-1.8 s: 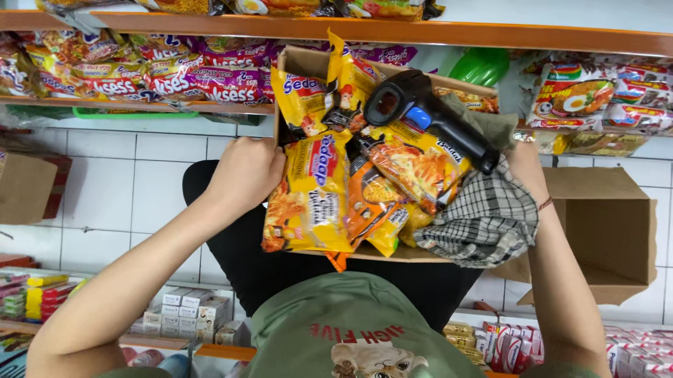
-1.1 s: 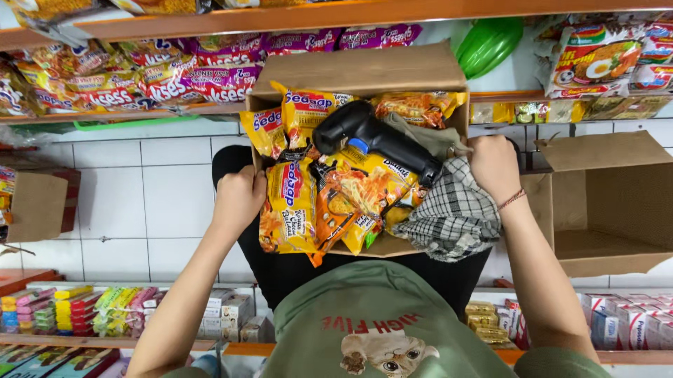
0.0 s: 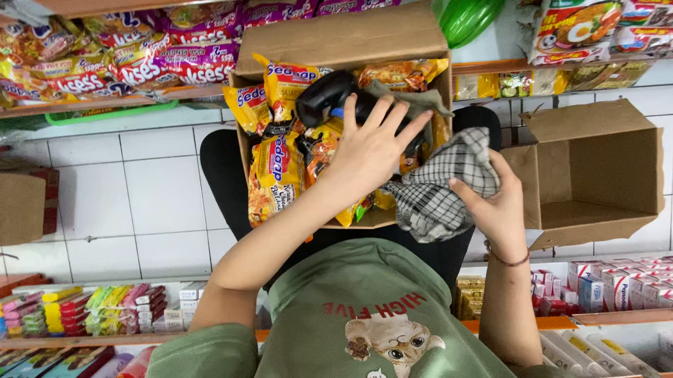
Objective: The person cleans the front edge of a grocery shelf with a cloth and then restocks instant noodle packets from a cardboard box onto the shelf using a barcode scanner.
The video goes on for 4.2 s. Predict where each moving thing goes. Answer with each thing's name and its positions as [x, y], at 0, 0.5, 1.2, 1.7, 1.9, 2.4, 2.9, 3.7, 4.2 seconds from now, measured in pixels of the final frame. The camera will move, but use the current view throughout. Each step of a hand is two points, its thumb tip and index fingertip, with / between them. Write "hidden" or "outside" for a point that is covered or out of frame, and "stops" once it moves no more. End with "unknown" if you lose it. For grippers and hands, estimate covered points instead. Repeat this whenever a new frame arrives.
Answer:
black barcode scanner: [352, 103] [344, 110] [310, 134] [300, 145] [294, 143] [285, 160] [295, 170] [282, 171] [267, 172]
checkered cloth: [447, 187] [514, 154] [428, 149] [444, 123] [431, 117] [413, 114] [455, 114] [375, 104] [380, 108]
olive green cloth: [415, 102] [415, 102] [415, 102] [415, 102] [415, 102] hidden hidden [378, 54] [370, 72]
yellow Sedaap noodle packet: [326, 145] [326, 145] [326, 145] [326, 145] [326, 145] [326, 145] [326, 145] [326, 145] [381, 145]
left hand: [392, 152]/[422, 111] [347, 146]/[352, 92] [291, 186]/[256, 145] [277, 186]/[260, 136] [277, 191]/[260, 136] [302, 217]/[275, 146] [299, 224]/[260, 140] [290, 218]/[242, 145] [272, 206]/[269, 166]
right hand: [453, 181]/[468, 152] [542, 150]/[523, 133] [409, 198]/[407, 153] [407, 163]/[421, 114] [387, 160]/[398, 106] [384, 142]/[415, 98] [435, 135]/[470, 97] [390, 116]/[368, 90] [390, 177]/[383, 145]

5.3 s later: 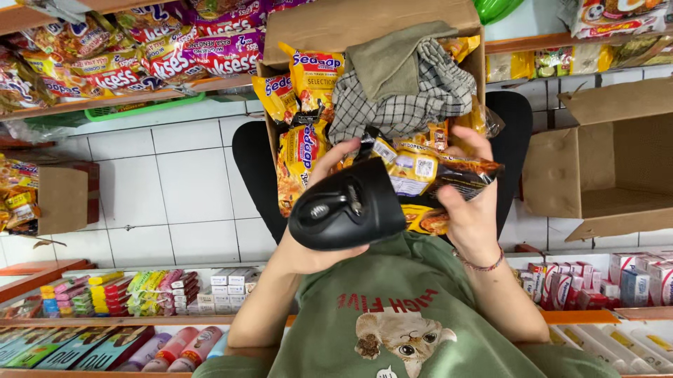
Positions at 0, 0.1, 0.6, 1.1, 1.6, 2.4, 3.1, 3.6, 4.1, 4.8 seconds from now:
black barcode scanner: [345, 208] [347, 210] [305, 191] [319, 188] [365, 213] [362, 163] [352, 58] [360, 46] [289, 91] [262, 178]
yellow Sedaap noodle packet: [431, 168] [428, 170] [416, 182] [443, 170] [467, 161] [476, 173] outside outside outside hidden
left hand: [369, 247]/[352, 157] [367, 248]/[351, 154] [338, 232]/[325, 177] [346, 215]/[311, 180] [380, 237]/[368, 201] [377, 213]/[382, 164] [405, 107]/outside [407, 86]/outside [334, 131]/[329, 96] [286, 194]/[286, 182]
right hand: [451, 184]/[458, 140] [430, 189]/[444, 149] [427, 192]/[440, 164] [448, 182]/[472, 158] [469, 172]/[498, 150] [456, 222]/[449, 231] outside outside outside [346, 193]/[335, 170]

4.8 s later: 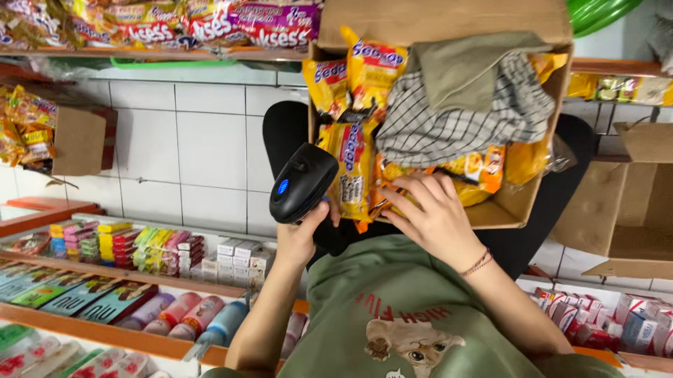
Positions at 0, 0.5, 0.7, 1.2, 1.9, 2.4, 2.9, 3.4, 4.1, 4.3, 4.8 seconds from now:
black barcode scanner: [304, 186] [288, 188] [280, 198] [350, 193] [368, 182] [384, 193] [430, 224] [464, 271] [522, 258] [456, 177] [575, 70]
yellow Sedaap noodle packet: [347, 168] [355, 166] [390, 182] [433, 164] [455, 130] [470, 140] [551, 134] [570, 140] [586, 144] [590, 124] outside
left hand: [326, 206]/[326, 193] [318, 208]/[312, 190] [311, 227]/[303, 174] [375, 237]/[375, 155] [394, 219]/[391, 162] [408, 231]/[405, 173] [424, 251]/[419, 206] [446, 302]/[444, 241] [501, 282]/[553, 221] [483, 236]/[498, 131] [531, 127]/[577, 51]
right hand: [387, 216]/[382, 192] [371, 201]/[363, 185] [416, 173]/[419, 166] [520, 177]/[505, 151] [452, 217]/[473, 157] [507, 200]/[504, 147] [545, 188]/[598, 152] [552, 188]/[617, 159] [552, 234]/[571, 171] [627, 212]/outside outside

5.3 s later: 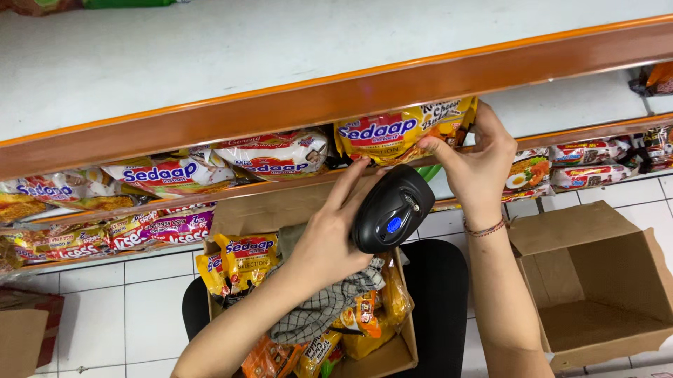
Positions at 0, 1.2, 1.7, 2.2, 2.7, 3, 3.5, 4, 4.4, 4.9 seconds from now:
black barcode scanner: [392, 209] [360, 199] [324, 206] [239, 270] [243, 292] [231, 290] [272, 280] [265, 310] stops
olive green cloth: [291, 239] [291, 239] [291, 239] [291, 239] [291, 239] [291, 239] [291, 239] [325, 214] [294, 199] [310, 312]
yellow Sedaap noodle packet: [405, 131] [409, 127] [414, 112] [402, 119] hidden hidden hidden hidden hidden hidden
orange Sedaap noodle packet: [270, 357] [270, 357] [270, 357] [270, 357] [278, 301] [279, 297] [380, 264] [386, 292] [375, 297] [377, 308]
left hand: [379, 246]/[381, 172] [361, 222]/[355, 150] [358, 213]/[348, 172] [275, 285]/[270, 275] [277, 315]/[269, 298] [265, 310]/[258, 296] [310, 302]/[290, 262] [324, 225]/[338, 184] [290, 196]/[285, 208] [379, 333]/[349, 273]
right hand: [418, 137]/[447, 107] [427, 126]/[451, 106] [435, 128]/[480, 93] [409, 212]/[425, 195] [327, 298]/[309, 283] [326, 301]/[321, 280] [430, 269]/[410, 240] [442, 277]/[418, 250] [435, 268]/[391, 243] [392, 304]/[365, 262]

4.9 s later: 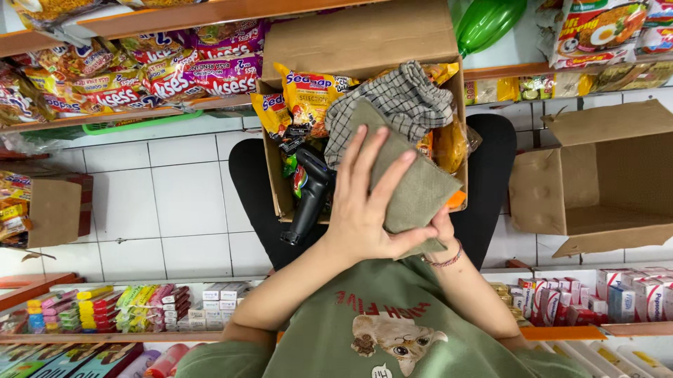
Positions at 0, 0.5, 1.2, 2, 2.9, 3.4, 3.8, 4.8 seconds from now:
checkered cloth: [394, 103] [394, 103] [394, 103] [394, 103] [460, 200] [428, 184] [371, 198] [426, 186]
olive green cloth: [405, 178] [382, 202] [361, 159] [318, 125] [318, 132] stops
orange Sedaap noodle packet: [450, 197] [464, 163] [380, 163] [505, 162] [458, 142] [483, 140] [511, 139] [465, 143]
left hand: [433, 230]/[408, 159] [369, 234]/[394, 199] [390, 206]/[376, 149] [340, 162]/[325, 119] [444, 251]/[456, 212] [422, 220]/[422, 162] [358, 214]/[356, 173] [429, 245]/[447, 203]
right hand: [444, 203]/[407, 160] [528, 150]/[457, 99] [402, 189]/[405, 141] [599, 186]/[554, 120] [486, 177]/[452, 133] [464, 187]/[422, 152] [534, 169]/[489, 112] [510, 176]/[474, 137]

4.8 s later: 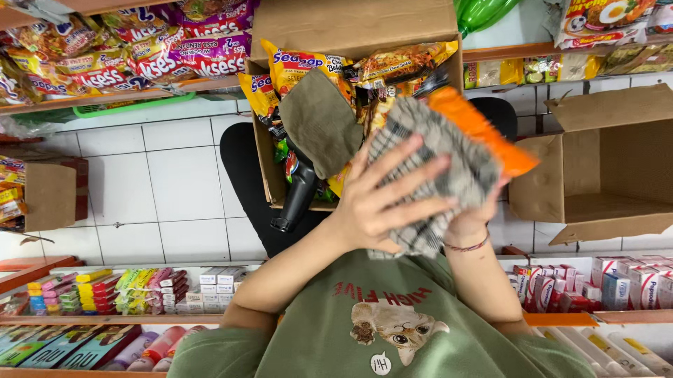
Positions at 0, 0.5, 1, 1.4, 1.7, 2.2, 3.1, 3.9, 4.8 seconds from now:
black barcode scanner: [299, 189] [299, 189] [299, 189] [299, 189] hidden hidden [281, 165] [383, 203] [353, 141]
checkered cloth: [429, 178] [400, 143] [398, 117] stops
orange Sedaap noodle packet: [473, 134] [520, 154] [396, 172] [382, 171] [389, 174] [382, 175] [438, 141] [451, 142] [462, 110]
left hand: [429, 240]/[449, 196] [407, 167]/[408, 118] [381, 149]/[375, 145] [344, 151]/[345, 159] [312, 164]/[316, 168] [307, 155]/[303, 158] [299, 211]/[281, 184] [384, 249]/[372, 202] [365, 220]/[363, 147]
right hand: [516, 170]/[480, 128] [534, 175]/[554, 110] [369, 203]/[400, 138] [362, 214]/[404, 141] [429, 189]/[443, 128] [442, 171]/[432, 162] [479, 151]/[484, 140] [474, 168]/[495, 141] [484, 153]/[550, 118]

